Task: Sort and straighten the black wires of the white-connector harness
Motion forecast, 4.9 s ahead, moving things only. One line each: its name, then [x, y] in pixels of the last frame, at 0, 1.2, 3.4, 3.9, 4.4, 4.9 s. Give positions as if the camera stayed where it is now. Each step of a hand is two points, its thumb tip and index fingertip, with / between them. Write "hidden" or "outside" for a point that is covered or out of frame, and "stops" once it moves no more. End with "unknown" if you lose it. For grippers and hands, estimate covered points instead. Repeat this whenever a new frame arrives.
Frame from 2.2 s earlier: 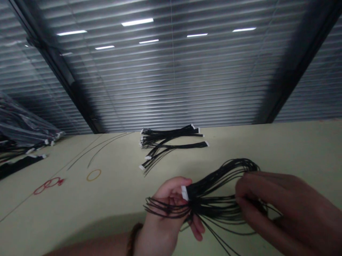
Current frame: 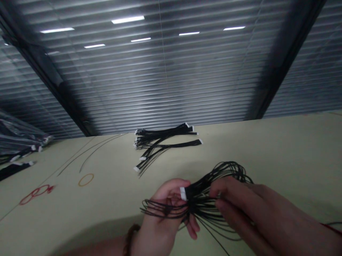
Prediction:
black wire harness with white connectors: [204, 192] [208, 198] [204, 187] [204, 194] [206, 196] [205, 200]
left hand: [190, 206]/[187, 186] [191, 215]/[190, 197] [190, 196]/[186, 185] [189, 200]/[190, 187] [188, 206]/[190, 190] [194, 211]/[198, 196]
right hand: [220, 201]/[211, 208] [205, 226]/[203, 213] [276, 159]/[243, 171] [214, 216]/[213, 234] [226, 211]/[223, 225] [220, 213]/[219, 225]

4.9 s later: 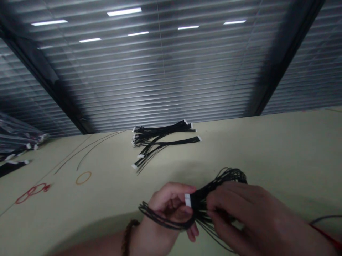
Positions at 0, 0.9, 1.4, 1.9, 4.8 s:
black wire harness with white connectors: [203, 198] [311, 102] outside outside [340, 122]
left hand: [191, 209]/[195, 194] [279, 214]/[239, 130] unknown

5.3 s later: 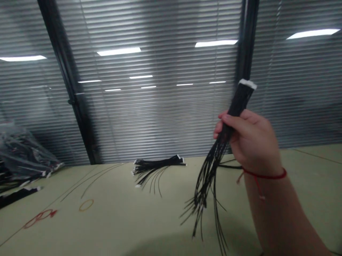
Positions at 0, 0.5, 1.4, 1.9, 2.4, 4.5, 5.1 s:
black wire harness with white connectors: [220, 146] [243, 138] [243, 135] [198, 160] [193, 160] [143, 155] [169, 170]
right hand: [223, 116]/[222, 118] [270, 100]/[270, 104] [262, 100]/[254, 105] [196, 147]/[191, 146] [189, 149]/[185, 152] [222, 137]/[222, 137] [169, 172]/[163, 169]

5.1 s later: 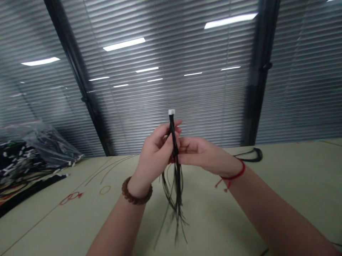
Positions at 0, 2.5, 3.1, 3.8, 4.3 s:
black wire harness with white connectors: [175, 160] [170, 161] [172, 162] [172, 159] [188, 162]
left hand: [177, 132]/[183, 120] [171, 136]/[172, 147] [180, 138]/[177, 149] [176, 136]/[182, 129] [166, 135]/[167, 135]
right hand: [173, 160]/[167, 158] [192, 136]/[187, 128] [181, 136]/[178, 135] [175, 144]/[172, 138] [176, 137]/[171, 145]

